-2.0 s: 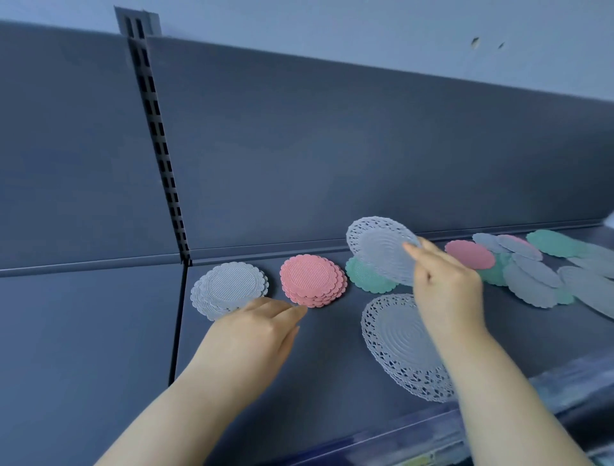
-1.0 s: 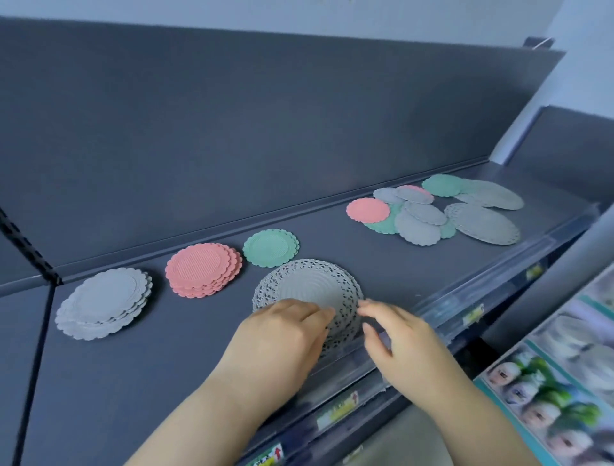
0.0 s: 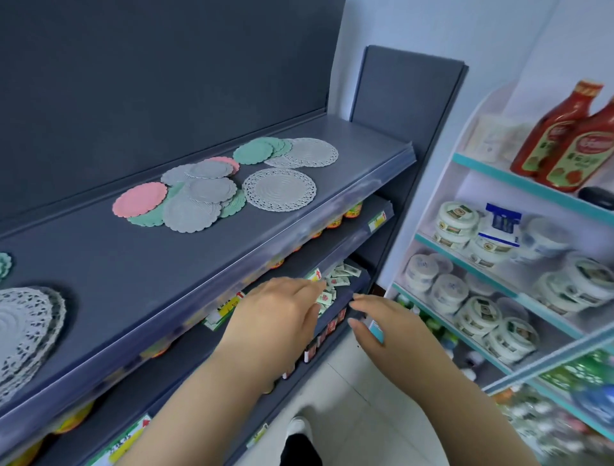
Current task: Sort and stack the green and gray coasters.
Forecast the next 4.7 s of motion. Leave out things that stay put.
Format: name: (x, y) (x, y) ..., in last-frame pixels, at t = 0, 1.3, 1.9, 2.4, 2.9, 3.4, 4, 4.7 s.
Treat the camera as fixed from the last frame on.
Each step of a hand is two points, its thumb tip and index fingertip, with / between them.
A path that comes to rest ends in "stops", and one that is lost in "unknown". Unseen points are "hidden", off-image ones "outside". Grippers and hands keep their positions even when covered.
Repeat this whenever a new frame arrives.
large gray lace coaster: (311, 151) (311, 151) (311, 150) (317, 147) (284, 148) (280, 164) (318, 131) (275, 138)
large gray lace coaster: (279, 189) (279, 189) (278, 187) (283, 178) (255, 149) (238, 148) (253, 152) (237, 128)
left hand: (314, 304)/(319, 294) (312, 166)/(306, 172) (315, 204)/(307, 186) (305, 171)/(300, 162) (265, 171)/(258, 129) (253, 174)/(241, 133) (267, 161)/(268, 141) (248, 157)/(246, 129)
right hand: (348, 320)/(346, 303) (321, 160)/(311, 154) (335, 150)/(321, 151) (344, 144)/(337, 141) (314, 152)/(299, 143) (311, 162)/(296, 157) (348, 128)/(334, 121) (286, 133)/(273, 136)

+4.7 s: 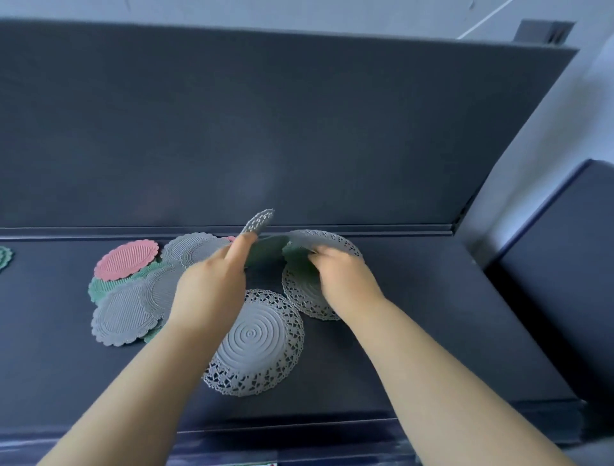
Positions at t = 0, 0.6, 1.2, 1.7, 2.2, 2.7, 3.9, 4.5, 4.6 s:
large gray lace coaster: (324, 247) (321, 249) (319, 246) (272, 271) outside outside outside outside outside
large gray lace coaster: (251, 229) (249, 262) (255, 267) (139, 278) outside outside outside outside outside
green scalloped coaster: (266, 251) (254, 275) (262, 278) (137, 309) outside outside outside stops
green scalloped coaster: (300, 258) (297, 262) (307, 261) (247, 287) outside outside outside stops
left hand: (224, 278)/(246, 239) (226, 309)/(240, 286) (219, 318)/(244, 288) (103, 342)/(67, 258) unknown
right hand: (321, 259)/(308, 250) (314, 261)/(311, 272) (338, 268)/(330, 259) (286, 286)/(284, 267) outside outside outside outside outside

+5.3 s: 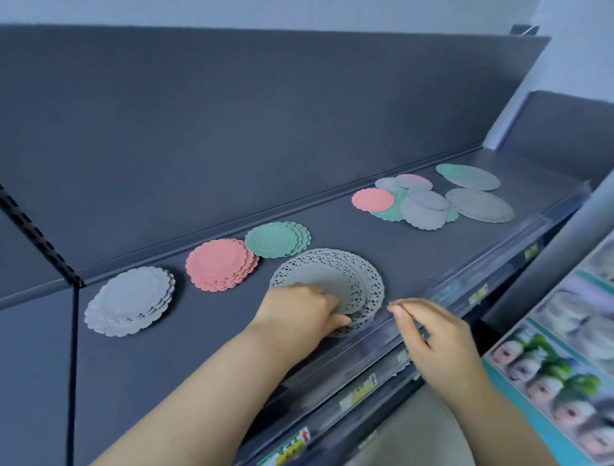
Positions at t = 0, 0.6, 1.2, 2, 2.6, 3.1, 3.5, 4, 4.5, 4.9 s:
large gray lace coaster: (319, 285) (303, 291) stops
green scalloped coaster: (453, 172) (453, 172) (453, 172) (453, 172) (453, 171) (499, 165) (512, 160) (511, 155) (508, 152) (494, 155)
large gray lace coaster: (471, 178) (471, 178) (471, 178) (471, 178) (471, 178) (471, 178) (470, 175) (483, 168) (478, 167) (484, 170)
left hand: (349, 309)/(329, 303) (529, 320)/(519, 309) (536, 221)/(526, 220) (503, 194)/(492, 203) (520, 205)/(504, 210) (493, 218)/(494, 205) (484, 183)/(477, 182) (499, 172)/(493, 174) (478, 173)/(476, 167) (505, 171)/(488, 177)
right hand: (396, 307)/(386, 312) (559, 333)/(541, 323) (576, 238)/(558, 236) (497, 174)/(483, 171) (475, 171)/(467, 173) (522, 162)/(525, 160) (532, 159)/(538, 157) (532, 154)/(536, 153) (527, 152)/(530, 150) (515, 155)/(505, 149)

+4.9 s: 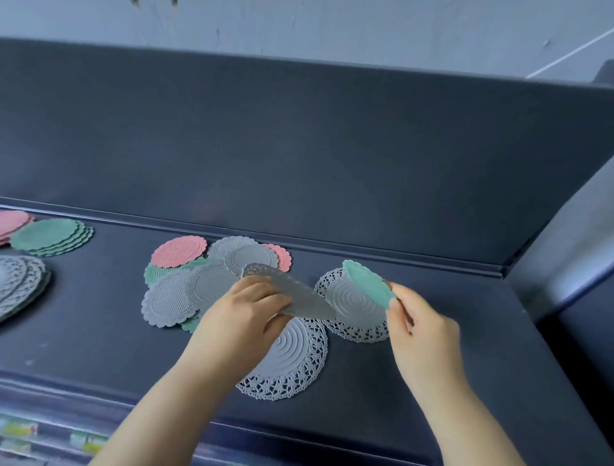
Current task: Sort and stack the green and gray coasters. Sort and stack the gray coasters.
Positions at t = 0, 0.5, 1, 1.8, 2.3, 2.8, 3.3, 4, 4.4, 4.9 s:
green scalloped coaster: (369, 284) (236, 314) outside outside (48, 234) stops
large gray lace coaster: (291, 292) (138, 333) outside outside outside stops
left hand: (289, 313)/(288, 308) (130, 358)/(134, 345) outside outside outside outside outside outside outside (257, 412)/(266, 390)
right hand: (394, 305)/(383, 285) (254, 322)/(241, 304) outside outside (23, 239)/(28, 231) outside outside outside outside (339, 455)/(343, 423)

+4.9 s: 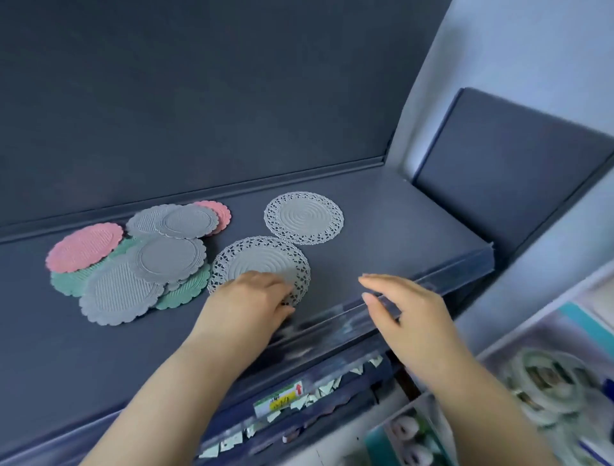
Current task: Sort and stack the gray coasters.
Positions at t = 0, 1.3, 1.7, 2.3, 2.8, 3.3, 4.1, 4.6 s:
large gray lace coaster: (260, 272) (277, 255) (278, 237) (20, 380) outside outside hidden hidden
large gray lace coaster: (303, 217) (331, 221) (334, 213) (172, 261) outside outside outside outside
left hand: (280, 326)/(280, 305) (311, 283)/(312, 276) (295, 242)/(291, 235) (14, 443)/(23, 411) unknown
right hand: (364, 298)/(356, 281) (374, 221)/(366, 222) (371, 207)/(362, 207) (228, 287)/(202, 277) outside outside outside unknown

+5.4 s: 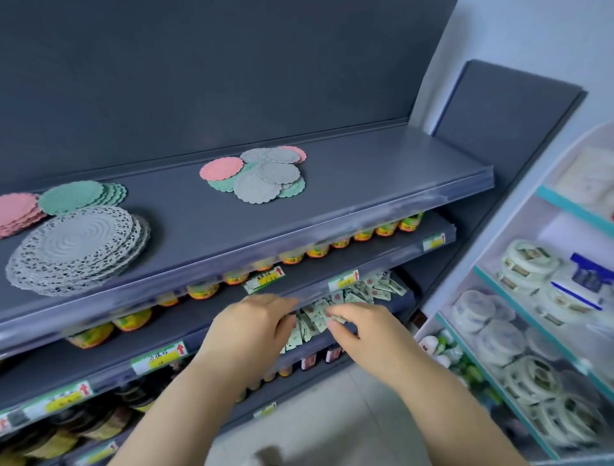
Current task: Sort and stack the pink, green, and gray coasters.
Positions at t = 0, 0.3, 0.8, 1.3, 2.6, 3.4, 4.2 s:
small gray scalloped coaster: (277, 172) (277, 172) (277, 172) (277, 172) (275, 163) (254, 181) (228, 160)
small gray scalloped coaster: (280, 156) (280, 156) (280, 156) (280, 156) (301, 141) (290, 147) (262, 170)
left hand: (288, 317)/(292, 314) (293, 236)/(295, 225) (299, 187)/(300, 183) (318, 171)/(311, 180) (275, 186)/(279, 174) (263, 188)/(256, 194) (228, 179)/(228, 160)
right hand: (327, 318)/(321, 304) (334, 232)/(325, 225) (339, 170)/(328, 167) (327, 150)/(315, 151) (316, 141)/(314, 140) (303, 148)/(318, 146) (292, 165)/(275, 164)

